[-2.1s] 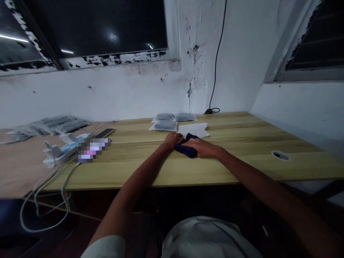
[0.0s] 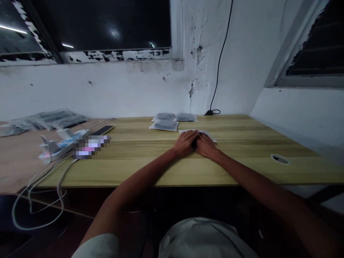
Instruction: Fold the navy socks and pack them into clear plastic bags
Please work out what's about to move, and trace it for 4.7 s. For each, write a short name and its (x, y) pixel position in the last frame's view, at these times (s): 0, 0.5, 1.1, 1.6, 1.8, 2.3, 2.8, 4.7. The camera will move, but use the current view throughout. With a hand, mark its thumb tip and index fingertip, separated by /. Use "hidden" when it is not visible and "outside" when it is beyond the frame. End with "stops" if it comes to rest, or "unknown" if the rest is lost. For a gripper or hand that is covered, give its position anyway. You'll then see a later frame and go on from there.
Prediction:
translucent plastic bag: (203, 135) (200, 135) (190, 135) (179, 135) (178, 136) (177, 136) (195, 129) (210, 116)
navy socks: (195, 143) (195, 144) (190, 139) (181, 135) (181, 135) (180, 135) (195, 129) (210, 116)
translucent plastic bag: (164, 125) (164, 125) (164, 125) (164, 125) (164, 125) (164, 125) (164, 125) (187, 131)
navy socks: (164, 125) (164, 125) (164, 125) (164, 125) (164, 125) (164, 125) (164, 125) (188, 131)
left hand: (192, 146)/(200, 133) (192, 147)/(198, 141) (181, 142)/(183, 140) (191, 148)/(193, 141) (192, 146)/(194, 142) (194, 146)/(195, 142) (183, 137)/(183, 137) (185, 145)/(188, 142)

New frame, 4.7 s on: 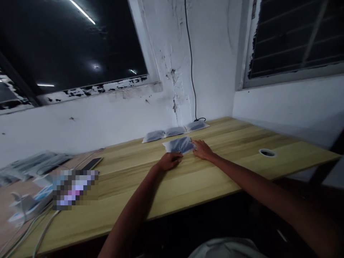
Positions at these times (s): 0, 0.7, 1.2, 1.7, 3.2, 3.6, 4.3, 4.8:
translucent plastic bag: (179, 145) (177, 147) (178, 147) (184, 145) (184, 143) (182, 146) (179, 146) (193, 136)
left hand: (180, 161)/(183, 157) (183, 158)/(183, 156) (180, 155)/(179, 152) (170, 155)/(172, 153) (167, 152)/(170, 151) (177, 155)/(177, 151) (177, 154)/(180, 149) (175, 146)/(172, 148)
right hand: (195, 151)/(190, 144) (185, 159)/(186, 154) (188, 151)/(188, 152) (199, 147)/(198, 146) (199, 142)/(199, 143) (192, 148)/(192, 148) (191, 149)/(192, 149) (204, 142)/(202, 140)

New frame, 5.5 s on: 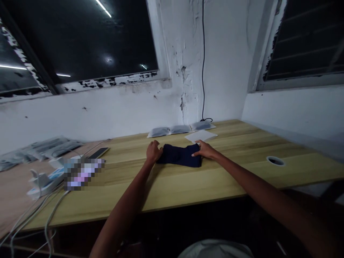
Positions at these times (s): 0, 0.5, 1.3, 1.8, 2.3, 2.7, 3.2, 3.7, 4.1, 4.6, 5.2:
navy socks: (180, 155) (183, 156) (185, 155) (191, 161) (189, 157) (184, 155) (184, 151) (183, 152) (188, 152) (193, 150) (203, 147)
left hand: (165, 146)/(163, 145) (167, 152)/(169, 149) (160, 156)/(160, 154) (173, 158)/(171, 155) (156, 163)/(160, 159) (163, 153)/(159, 157) (158, 152)/(155, 155) (156, 153)/(153, 153) (186, 162)/(187, 159) (206, 172)/(206, 170) (196, 146)/(199, 142)
right hand: (191, 155)/(194, 142) (199, 154)/(197, 143) (204, 148)/(200, 148) (200, 155)/(197, 150) (217, 158)/(204, 152) (199, 156)/(197, 154) (205, 145)/(207, 146) (202, 150)/(203, 149) (197, 144)/(198, 144) (192, 158)/(193, 156) (211, 152)/(204, 142)

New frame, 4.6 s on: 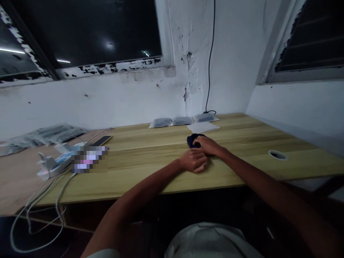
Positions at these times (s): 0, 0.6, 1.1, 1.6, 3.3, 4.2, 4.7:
translucent plastic bag: (203, 127) (203, 127) (185, 137) (195, 138) (192, 137) (187, 141) (186, 141)
navy socks: (195, 140) (205, 138) (208, 124) (183, 154) (193, 147) (191, 146) (187, 145)
left hand: (206, 162)/(206, 161) (197, 138)/(200, 134) (178, 144)/(175, 144) (181, 146)/(183, 144) (194, 152)/(201, 143) (182, 148)/(185, 147) (177, 151)/(179, 148)
right hand: (193, 148)/(193, 147) (212, 144)/(206, 134) (211, 131)/(209, 129) (192, 152)/(180, 151) (197, 148)/(196, 146) (200, 144)/(200, 142) (198, 148)/(194, 145)

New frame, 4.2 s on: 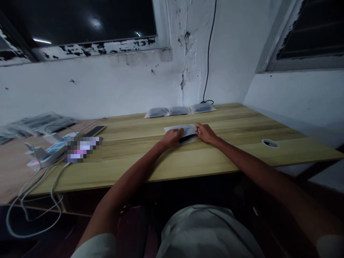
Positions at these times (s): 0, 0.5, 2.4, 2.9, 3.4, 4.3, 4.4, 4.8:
translucent plastic bag: (203, 108) (203, 108) (203, 108) (203, 108) (202, 108) (203, 125) (199, 129) (196, 125)
navy socks: (203, 108) (203, 108) (203, 108) (203, 108) (201, 107) (203, 125) (199, 128) (197, 125)
translucent plastic bag: (183, 131) (182, 131) (185, 127) (176, 121) (151, 120) stops
navy socks: (187, 136) (183, 135) (184, 128) (177, 123) (153, 122) stops
right hand: (195, 134)/(196, 132) (194, 138)/(190, 135) (192, 138)/(188, 131) (174, 135)/(174, 128) (188, 119)/(189, 114) (190, 134)/(189, 135) (185, 135)/(184, 137) (185, 137)/(185, 137)

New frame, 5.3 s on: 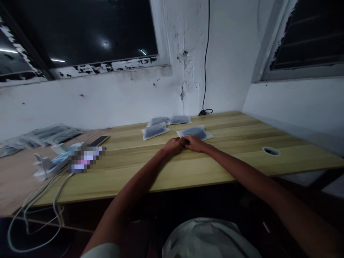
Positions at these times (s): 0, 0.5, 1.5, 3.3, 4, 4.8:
translucent plastic bag: (195, 133) (182, 134) (181, 134) (150, 137) stops
navy socks: (195, 133) (182, 134) (182, 136) (188, 144) (184, 137) (190, 136)
left hand: (181, 145)/(184, 142) (171, 145)/(172, 142) (177, 142)/(177, 144) (190, 146)/(185, 142) (169, 139)/(166, 137) (178, 147)/(177, 145)
right hand: (184, 145)/(183, 144) (198, 139)/(198, 138) (189, 139)/(188, 140) unknown

